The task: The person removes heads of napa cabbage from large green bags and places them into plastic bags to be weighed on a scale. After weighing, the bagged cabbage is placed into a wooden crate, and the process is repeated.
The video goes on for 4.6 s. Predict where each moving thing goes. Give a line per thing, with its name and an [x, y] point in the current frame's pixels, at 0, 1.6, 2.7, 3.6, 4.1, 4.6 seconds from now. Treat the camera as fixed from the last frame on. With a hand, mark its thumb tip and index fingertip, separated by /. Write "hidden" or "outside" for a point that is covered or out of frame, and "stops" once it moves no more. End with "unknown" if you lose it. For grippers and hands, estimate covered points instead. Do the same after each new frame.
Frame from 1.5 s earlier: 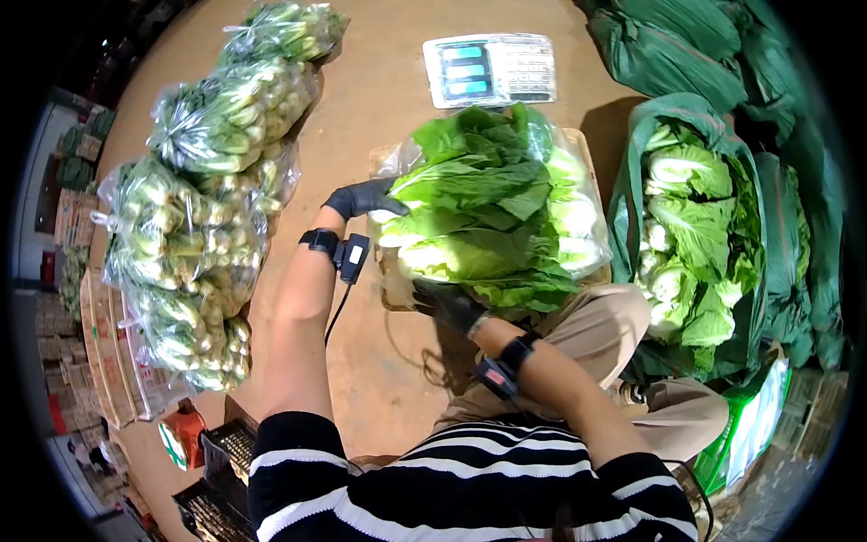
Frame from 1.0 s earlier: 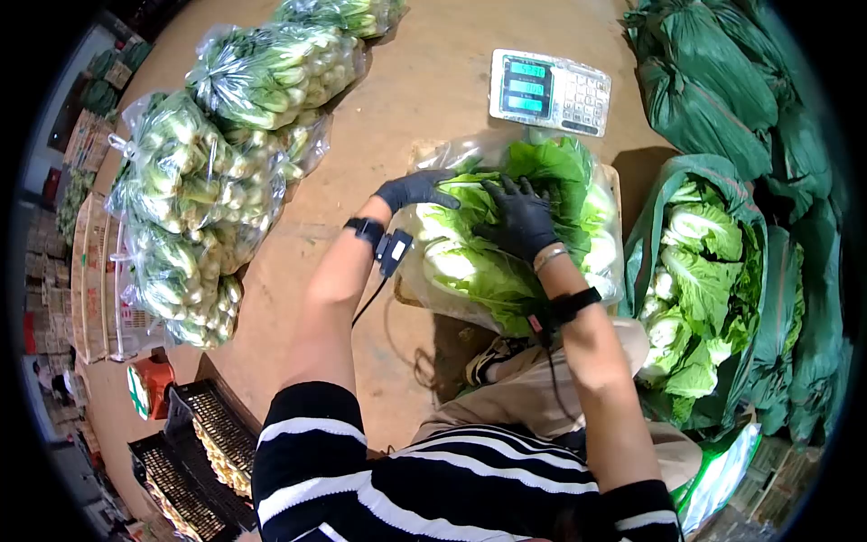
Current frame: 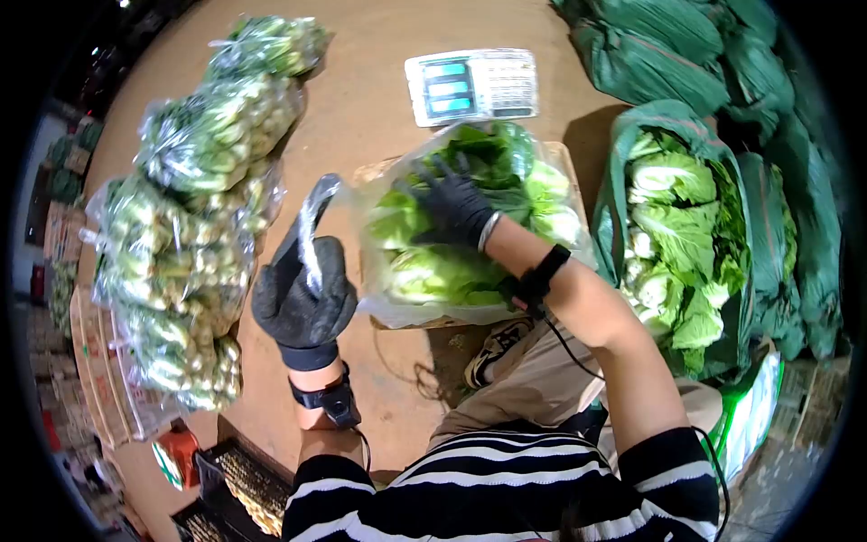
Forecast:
clear plastic bag of cabbage: [463, 224] [489, 224] [483, 169] stops
bunch of napa cabbage: [440, 233] [463, 227] hidden hidden hidden hidden
bunch of napa cabbage: [698, 318] [698, 318] [705, 315] [693, 302] [698, 302] [697, 311]
left hand: [251, 259]/[317, 191] [495, 210]/[482, 175] [749, 314]/[750, 306] [734, 269]/[737, 244] [737, 287]/[726, 276] [736, 311]/[734, 300]
right hand: [420, 241]/[406, 182] [570, 166]/[557, 165] [723, 321]/[718, 320] [719, 315]/[711, 315] [722, 326]/[713, 317] [723, 333]/[711, 323]

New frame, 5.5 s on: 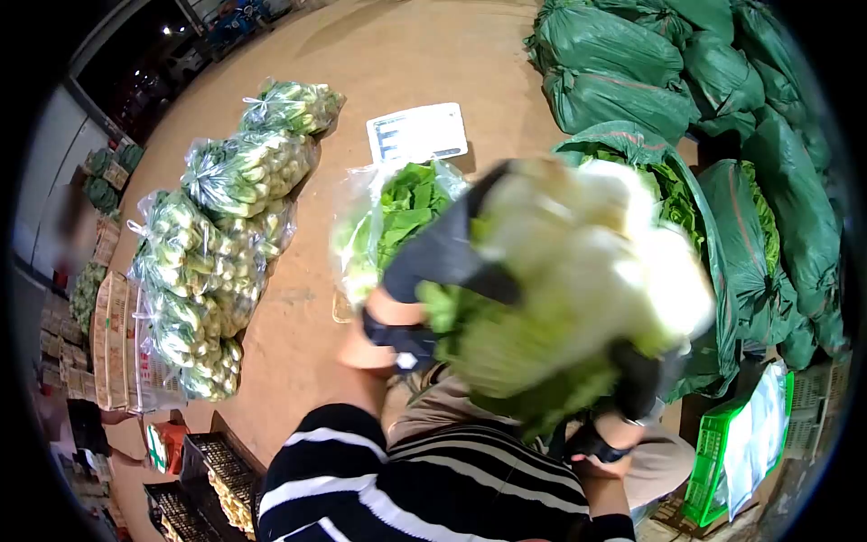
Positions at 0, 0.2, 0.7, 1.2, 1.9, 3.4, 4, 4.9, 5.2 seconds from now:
clear plastic bag of cabbage: [396, 217] [396, 217] [396, 217] [396, 217] [396, 217] [396, 217] [352, 252] [373, 227] [389, 235]
bunch of napa cabbage: hidden hidden hidden hidden hidden [388, 239] [388, 239] [370, 228] [392, 251]
bunch of napa cabbage: [562, 291] [359, 321] [416, 299] [624, 323] [667, 315] [658, 319] stops
left hand: [544, 309]/[546, 176] [350, 248]/[381, 210] [422, 227]/[438, 211] [685, 291]/[688, 275] [697, 302]/[703, 267] [359, 266]/[306, 244] [301, 180]/[326, 168] [300, 109]/[309, 99] [399, 175]/[396, 172]
right hand: [613, 331]/[659, 287] [422, 290]/[425, 271] [476, 274]/[465, 268] [672, 340]/[665, 325] [687, 320]/[683, 338] [670, 265]/[676, 253] [443, 207]/[474, 175] [442, 116]/[432, 112] [395, 171]/[384, 155]

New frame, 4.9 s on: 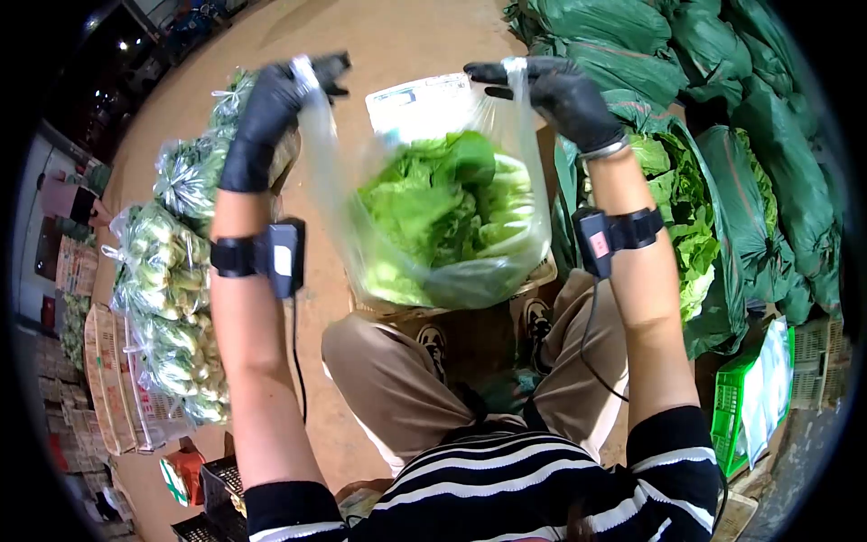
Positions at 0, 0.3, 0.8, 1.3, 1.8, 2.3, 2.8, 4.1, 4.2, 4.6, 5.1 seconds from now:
clear plastic bag of cabbage: [444, 217] [457, 243] [450, 238] [449, 248] [442, 249] [446, 245] [452, 236] [440, 242] stops
bunch of napa cabbage: [413, 217] [432, 241] [421, 242] [413, 247] [412, 246] [414, 241] [428, 237] [417, 237] [417, 237] [408, 235] [403, 232]
left hand: [338, 69]/[343, 59] [459, 153]/[450, 150] [383, 157]/[384, 138] [371, 197]/[367, 196] [420, 144]/[397, 121] [431, 170]/[431, 139] [401, 139]/[401, 133] [447, 229]/[450, 219] [446, 228]/[449, 220] [437, 225]/[438, 216] [433, 259]/[437, 254]
right hand: [514, 86]/[502, 80] [450, 149]/[436, 130] [465, 163]/[461, 168] [520, 235]/[518, 229] [436, 159]/[423, 145] [450, 161]/[441, 152] [466, 240]/[466, 251] [450, 192]/[444, 190] [424, 176]/[427, 171] [414, 175]/[413, 165] [449, 127]/[440, 133]

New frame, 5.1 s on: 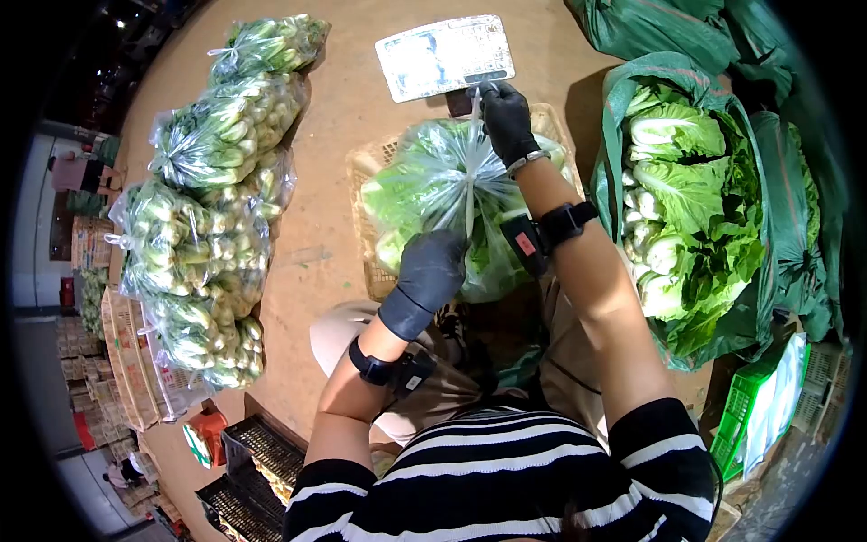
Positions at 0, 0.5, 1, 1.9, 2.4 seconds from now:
clear plastic bag of cabbage: [463, 206] [459, 200] [464, 209] [455, 165] outside
bunch of napa cabbage: [423, 214] [416, 201] [410, 210] [408, 183] [210, 40]
left hand: [458, 248]/[463, 240] [446, 259]/[450, 245] [488, 169]/[460, 166] [470, 146]/[445, 152] unknown
right hand: [481, 82]/[470, 89] [504, 86]/[492, 82] [510, 94]/[484, 77] [557, 141]/[565, 130] outside/[565, 20]

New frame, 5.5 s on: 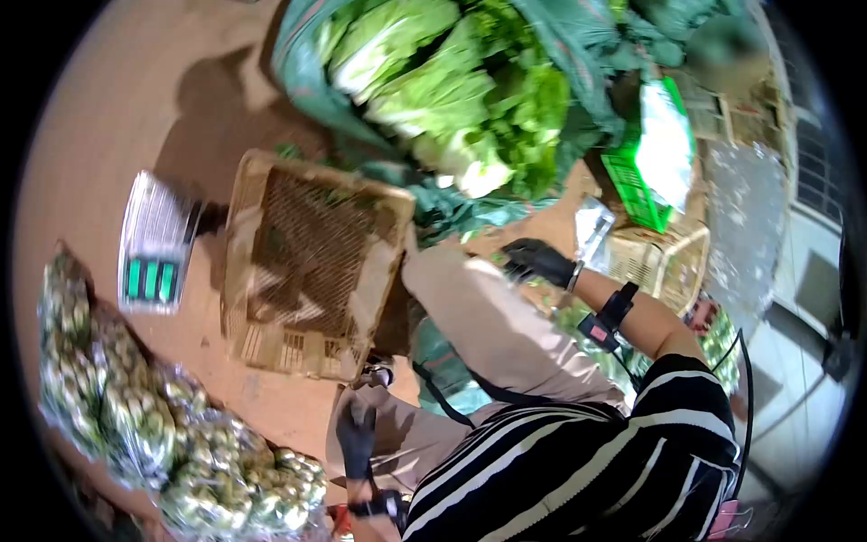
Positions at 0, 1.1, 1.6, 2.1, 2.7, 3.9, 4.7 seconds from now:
beige perforated crate: [314, 264] [286, 270] [293, 278] stops
empty clear plastic bag: [592, 233] [592, 233] [592, 233] [592, 233] [581, 239] [516, 204] [389, 229]
left hand: [384, 410]/[367, 398] [337, 331]/[330, 318] [546, 346]/[551, 326] [527, 269]/[530, 263] [528, 272]/[524, 257] [527, 282]/[539, 263] [433, 330]/[439, 303]
right hand: [509, 254]/[501, 259] [531, 304]/[525, 303] [546, 303]/[539, 294] [533, 322]/[525, 308] [586, 262]/[600, 261] [615, 289]/[609, 263] [540, 297]/[546, 247]

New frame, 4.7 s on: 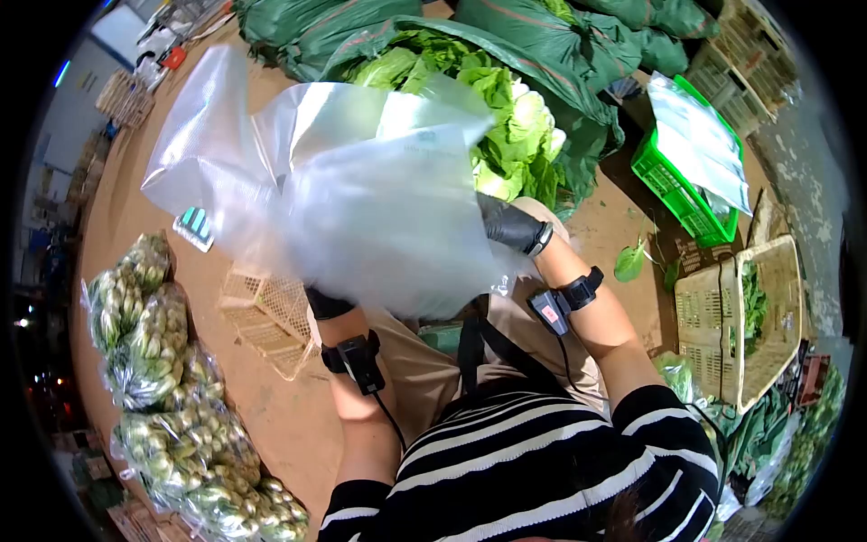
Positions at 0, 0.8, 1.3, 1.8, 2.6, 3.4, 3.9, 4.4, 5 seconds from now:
empty clear plastic bag: [339, 190] [411, 208] [501, 225] [538, 226] [519, 238] [511, 232] [507, 218] [499, 193] [469, 194]
left hand: [320, 231]/[338, 217] [288, 201]/[305, 177] [490, 237]/[468, 174] [534, 256]/[531, 229] [531, 289]/[555, 258] [455, 186]/[453, 191] [459, 185]/[459, 181] [419, 178]/[428, 167] [450, 146]/[428, 124]
right hand: [459, 222]/[455, 166] [581, 300]/[532, 256] [532, 159]/[513, 157] [575, 287]/[571, 257] [591, 211]/[584, 211] [477, 193]/[485, 196] [503, 193]/[500, 175] [583, 163]/[576, 155] [534, 180]/[565, 107]

